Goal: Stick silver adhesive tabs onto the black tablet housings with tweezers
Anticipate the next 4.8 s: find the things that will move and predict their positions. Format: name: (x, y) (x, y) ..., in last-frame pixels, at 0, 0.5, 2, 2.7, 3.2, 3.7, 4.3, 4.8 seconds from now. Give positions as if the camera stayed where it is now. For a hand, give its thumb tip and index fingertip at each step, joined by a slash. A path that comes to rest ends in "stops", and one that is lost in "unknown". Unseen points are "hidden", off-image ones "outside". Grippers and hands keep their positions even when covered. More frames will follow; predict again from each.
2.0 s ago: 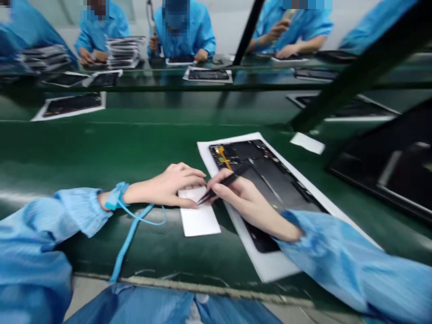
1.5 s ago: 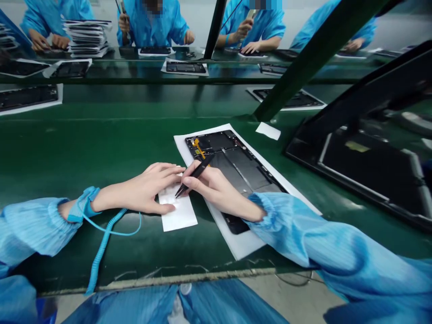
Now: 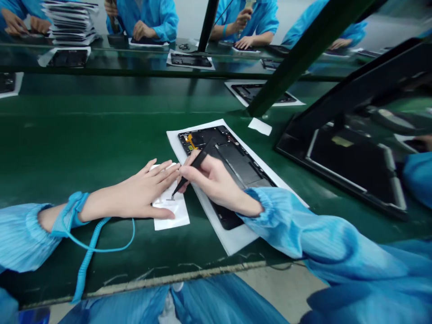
black tweezers: (193, 167) (349, 235) (283, 279) (284, 280) (282, 272) (272, 260) (276, 260) (271, 259)
left hand: (173, 215)/(179, 174) (228, 244)/(219, 244) (198, 253)/(209, 246) (196, 252)/(210, 247) (195, 252)/(214, 246) (196, 254)/(215, 248) (192, 236)/(212, 236) (189, 237)/(210, 239)
right hand: (178, 165)/(187, 172) (312, 219)/(307, 221) (246, 245)/(254, 263) (243, 245)/(252, 264) (244, 242)/(252, 255) (237, 237)/(242, 251) (242, 238)/(247, 255) (238, 237)/(244, 255)

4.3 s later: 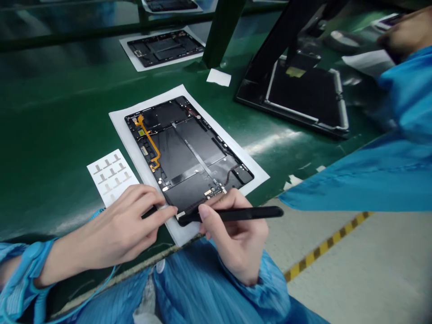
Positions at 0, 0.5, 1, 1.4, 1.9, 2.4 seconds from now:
black tweezers: (233, 214) (229, 215) (233, 223) (228, 217) (224, 200) (218, 196)
left hand: (156, 217)/(176, 210) (154, 218)/(176, 213) (154, 218)/(176, 213) (157, 218)/(176, 213) (156, 222)/(177, 220) (157, 223)/(177, 222)
right hand: (201, 204)/(207, 219) (198, 204)/(204, 220) (199, 209)/(205, 224) (195, 207)/(201, 219) (195, 203)/(199, 206) (188, 206)/(193, 210)

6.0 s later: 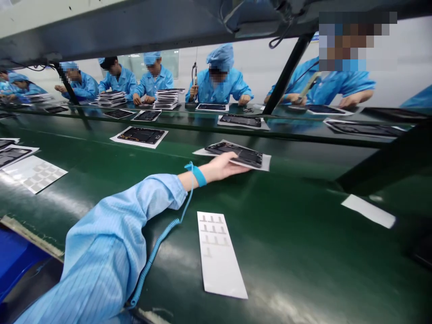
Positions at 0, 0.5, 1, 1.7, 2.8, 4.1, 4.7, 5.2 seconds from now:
black tweezers: hidden hidden outside (244, 234) (244, 235) (238, 233) (239, 230) (312, 264)
white sheet of silver adhesive tabs: (219, 253) (219, 253) (220, 258) (231, 267) (233, 264) stops

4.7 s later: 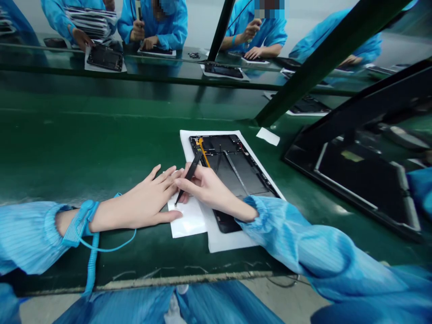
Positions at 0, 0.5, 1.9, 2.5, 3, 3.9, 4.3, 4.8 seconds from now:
black tweezers: (189, 176) (244, 186) (293, 286) (293, 288) (289, 281) (278, 267) stops
left hand: (184, 217)/(186, 182) (185, 227)/(192, 181) (216, 255)/(218, 256) (213, 257)/(215, 256) (217, 258)/(221, 254) (213, 260)/(221, 255) (211, 246)/(219, 243) (211, 244)/(218, 244)
right hand: (172, 180)/(182, 182) (232, 185)/(236, 189) (252, 249)/(261, 268) (252, 250)/(260, 272) (246, 249)/(256, 263) (239, 242)/(249, 257) (243, 245)/(251, 261) (242, 243)/(252, 260)

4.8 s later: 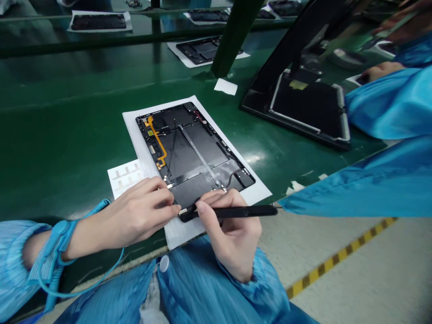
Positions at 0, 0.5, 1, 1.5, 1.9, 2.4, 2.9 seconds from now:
black tweezers: (231, 212) (234, 220) (234, 216) (228, 206) (223, 199) (219, 200) (235, 189)
left hand: (173, 212)/(182, 209) (171, 209)/(181, 210) (174, 212)/(177, 212) (175, 213)/(174, 210) (168, 219)/(177, 220) (170, 221)/(180, 219) (173, 220)/(186, 216)
right hand: (200, 201)/(208, 214) (200, 206)/(206, 220) (196, 207)/(197, 215) unknown

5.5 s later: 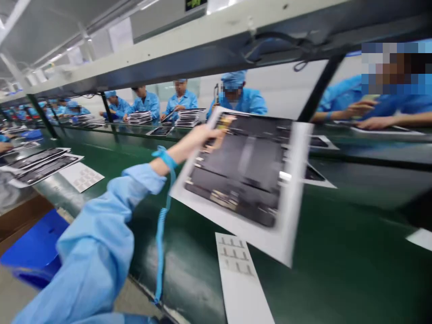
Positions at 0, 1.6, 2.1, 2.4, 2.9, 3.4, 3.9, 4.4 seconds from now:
black tweezers: hidden outside outside outside outside (291, 264) stops
black tablet housing on white liner: (240, 169) (175, 172) stops
black tablet housing on white liner: (313, 173) hidden (330, 253) outside (339, 284) stops
white sheet of silver adhesive tabs: (242, 279) (242, 279) (242, 279) (242, 279) (251, 305) (252, 309) stops

